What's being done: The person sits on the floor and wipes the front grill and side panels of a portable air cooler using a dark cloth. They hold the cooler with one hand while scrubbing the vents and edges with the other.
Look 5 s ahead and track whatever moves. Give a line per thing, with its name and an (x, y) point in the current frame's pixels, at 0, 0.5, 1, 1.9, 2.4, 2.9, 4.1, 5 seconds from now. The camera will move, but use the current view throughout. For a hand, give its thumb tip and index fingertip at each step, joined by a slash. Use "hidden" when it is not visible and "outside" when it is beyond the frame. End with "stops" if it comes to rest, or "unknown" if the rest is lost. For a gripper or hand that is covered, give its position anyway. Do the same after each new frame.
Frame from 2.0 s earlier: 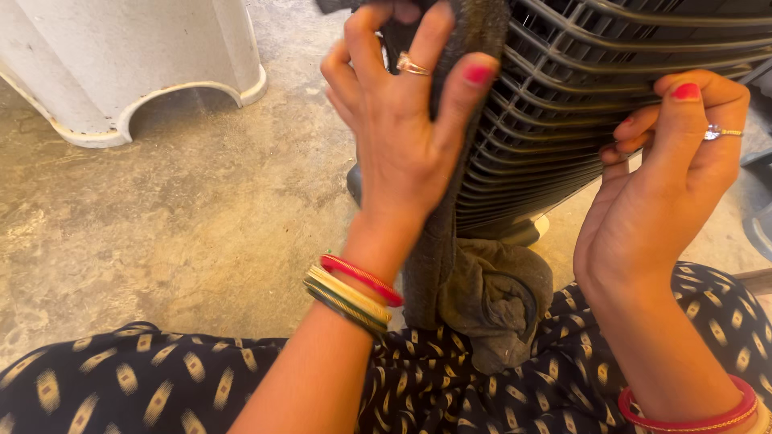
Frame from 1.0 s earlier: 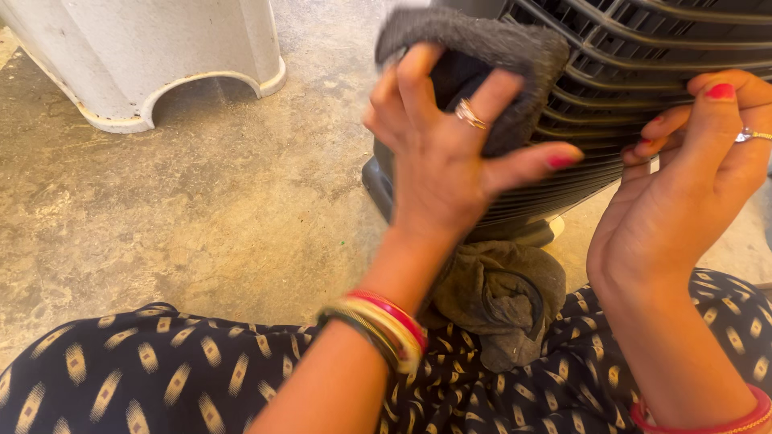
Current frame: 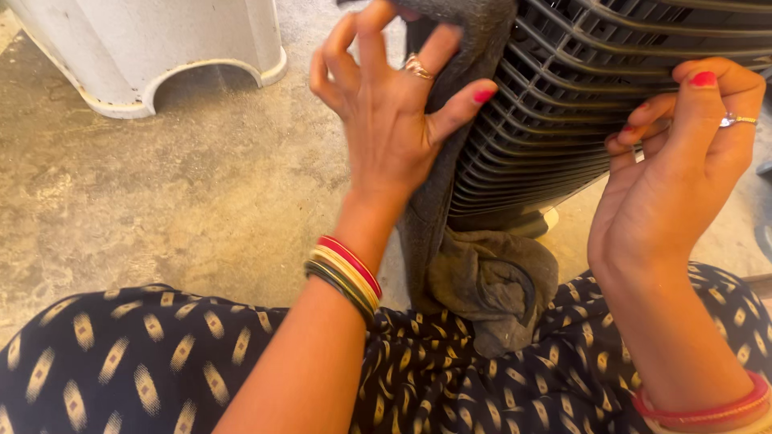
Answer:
dark grey cloth: (432, 217) (448, 224) (449, 243) (452, 277) (455, 280) (438, 273) (432, 270) (401, 260)
left hand: (499, 99)/(443, 44) (541, 84)/(488, 11) unknown
right hand: (688, 103)/(676, 106) (679, 103)/(667, 112) (682, 110)/(669, 113) (673, 106)/(663, 112) (677, 114)/(670, 108) (670, 102)/(662, 102) (645, 105)/(640, 105) (648, 114)/(643, 106)

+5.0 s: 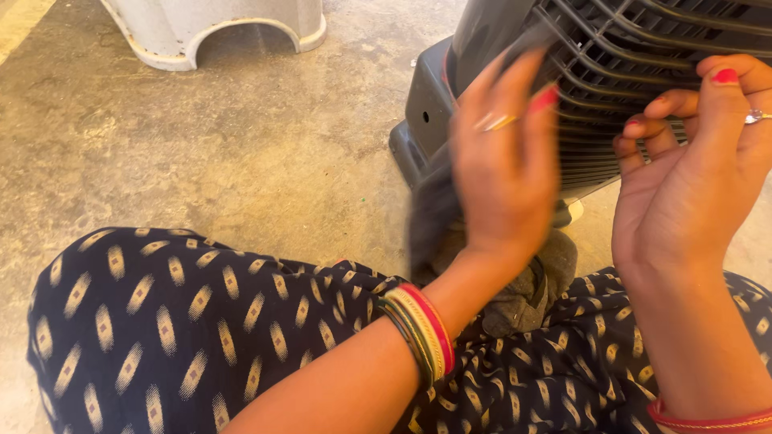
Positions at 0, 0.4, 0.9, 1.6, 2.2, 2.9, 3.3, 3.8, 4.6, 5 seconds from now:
dark grey cloth: (434, 223) (434, 235) (470, 204) (512, 238) (422, 243) (583, 191) (566, 205) (562, 196) (568, 174) (415, 204)
left hand: (526, 112)/(511, 79) (530, 198)/(485, 161) (635, 144)/(598, 90) (528, 71)/(474, 31) (337, 164)/(284, 160) (591, 95)/(575, 55) (555, 78)/(547, 72) (547, 97)/(531, 87) (578, 36)/(558, 44) (351, 120)/(401, 123)
right hand: (710, 97)/(704, 89) (709, 92)/(704, 92) (703, 103)/(700, 98) (732, 112)/(723, 110) (698, 140)/(692, 136) (608, 115)/(661, 79) (583, 93)/(606, 71) (595, 124)/(634, 89) (642, 58)/(617, 54) (536, 151)/(525, 138)

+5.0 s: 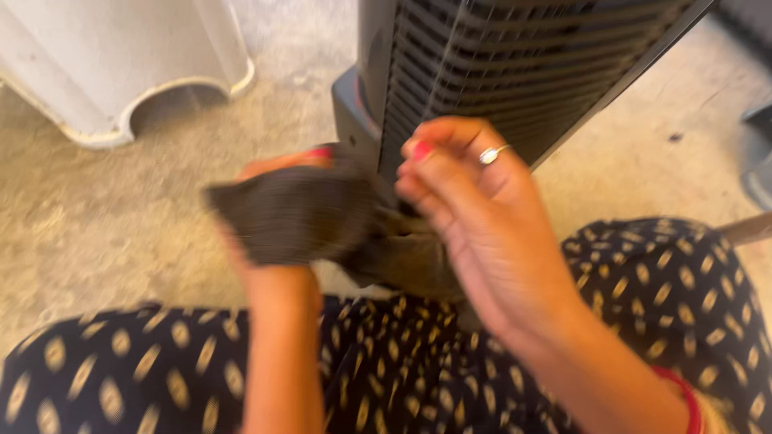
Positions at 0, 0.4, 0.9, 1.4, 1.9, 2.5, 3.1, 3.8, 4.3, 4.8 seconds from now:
dark grey cloth: (350, 227) (501, 214) (453, 205) (474, 199) (549, 91) (701, 73) (730, 89) outside (768, 39) outside
left hand: (264, 162)/(315, 152) (471, 110)/(458, 113) (408, 99)/(400, 104) (440, 113)/(425, 93) (466, 21)/outside outside (600, 55)/outside (606, 53)/outside (608, 49)/outside (603, 55)/outside
right hand: (429, 160)/(422, 148) (516, 124)/(509, 120) (446, 107)/(447, 106) (473, 119)/(507, 109) outside outside outside outside outside outside

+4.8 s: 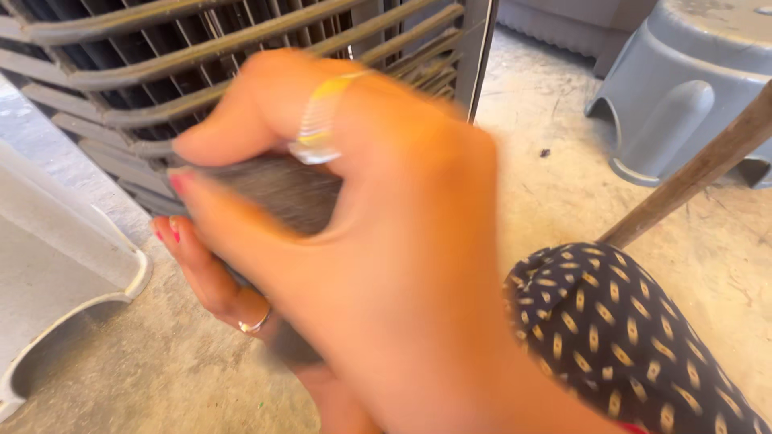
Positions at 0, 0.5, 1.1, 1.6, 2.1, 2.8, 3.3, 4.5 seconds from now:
dark grey cloth: (283, 203) (488, 233) (355, 323) (469, 262) (383, 317) (345, 334) (486, 246) (451, 259)
left hand: (373, 235)/(178, 241) (365, 242)/(157, 230) (343, 254)/(170, 223) (370, 254)/(175, 225) (344, 256)/(157, 234) (328, 262)/(161, 229) (357, 246)/(165, 218) (353, 250)/(155, 225)
right hand: (251, 160)/(267, 147) (432, 42)/(459, 12) (251, 171)/(268, 144) (422, 65)/(435, 47) (316, 133)/(325, 94) (277, 136)/(288, 107) (503, 51)/(520, 29) (471, 109)/(474, 74)

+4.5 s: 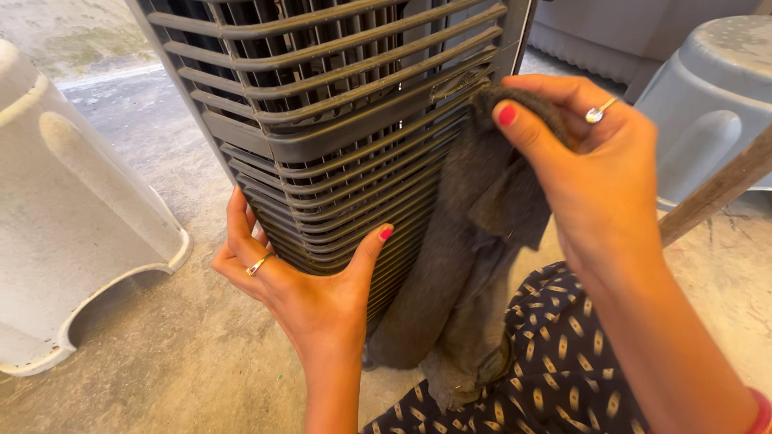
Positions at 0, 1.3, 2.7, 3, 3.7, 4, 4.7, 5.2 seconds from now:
dark grey cloth: (470, 241) (455, 294) (501, 227) (497, 222) (475, 263) (505, 232) (495, 229) (521, 231)
left hand: (384, 232)/(230, 191) (374, 221)/(240, 193) (386, 226)/(256, 190) (384, 228)/(253, 195) (419, 228)/(392, 198) (474, 175)/(474, 170) (446, 155)/(434, 149) (517, 207)/(502, 180)
right hand: (497, 114)/(501, 86) (386, 171)/(388, 158) (518, 102)/(523, 86) (504, 77)/(518, 72) (459, 188)/(453, 175) (534, 128)/(519, 147) (550, 171)/(528, 175) (603, 122)/(568, 136)

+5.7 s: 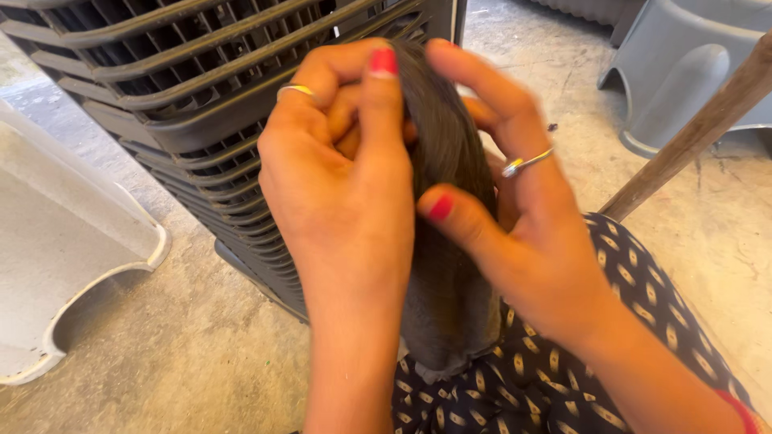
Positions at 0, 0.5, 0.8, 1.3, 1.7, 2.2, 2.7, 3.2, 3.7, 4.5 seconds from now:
dark grey cloth: (446, 241) (468, 194) (458, 175) (452, 176) (478, 169) (438, 214) (464, 192) (439, 205) (473, 173) (429, 188)
left hand: (386, 69)/(401, 71) (246, 138)/(220, 117) (226, 172)/(121, 157) (350, 170)/(102, 134) (363, 173)/(117, 135) (349, 177)/(110, 140) (345, 179)/(109, 137) (346, 176)/(109, 137) (345, 177)/(105, 136) (341, 174)/(116, 150)
right hand: (423, 196)/(441, 69) (453, 50)/(469, 17) (434, 34)/(452, 7) (443, 34)/(458, 13) (453, 12)/(469, 8) (438, 54)/(449, 39) (459, 37)/(465, 22) (454, 60)/(454, 52) (464, 8)/(471, 19) (420, 58)/(443, 45)

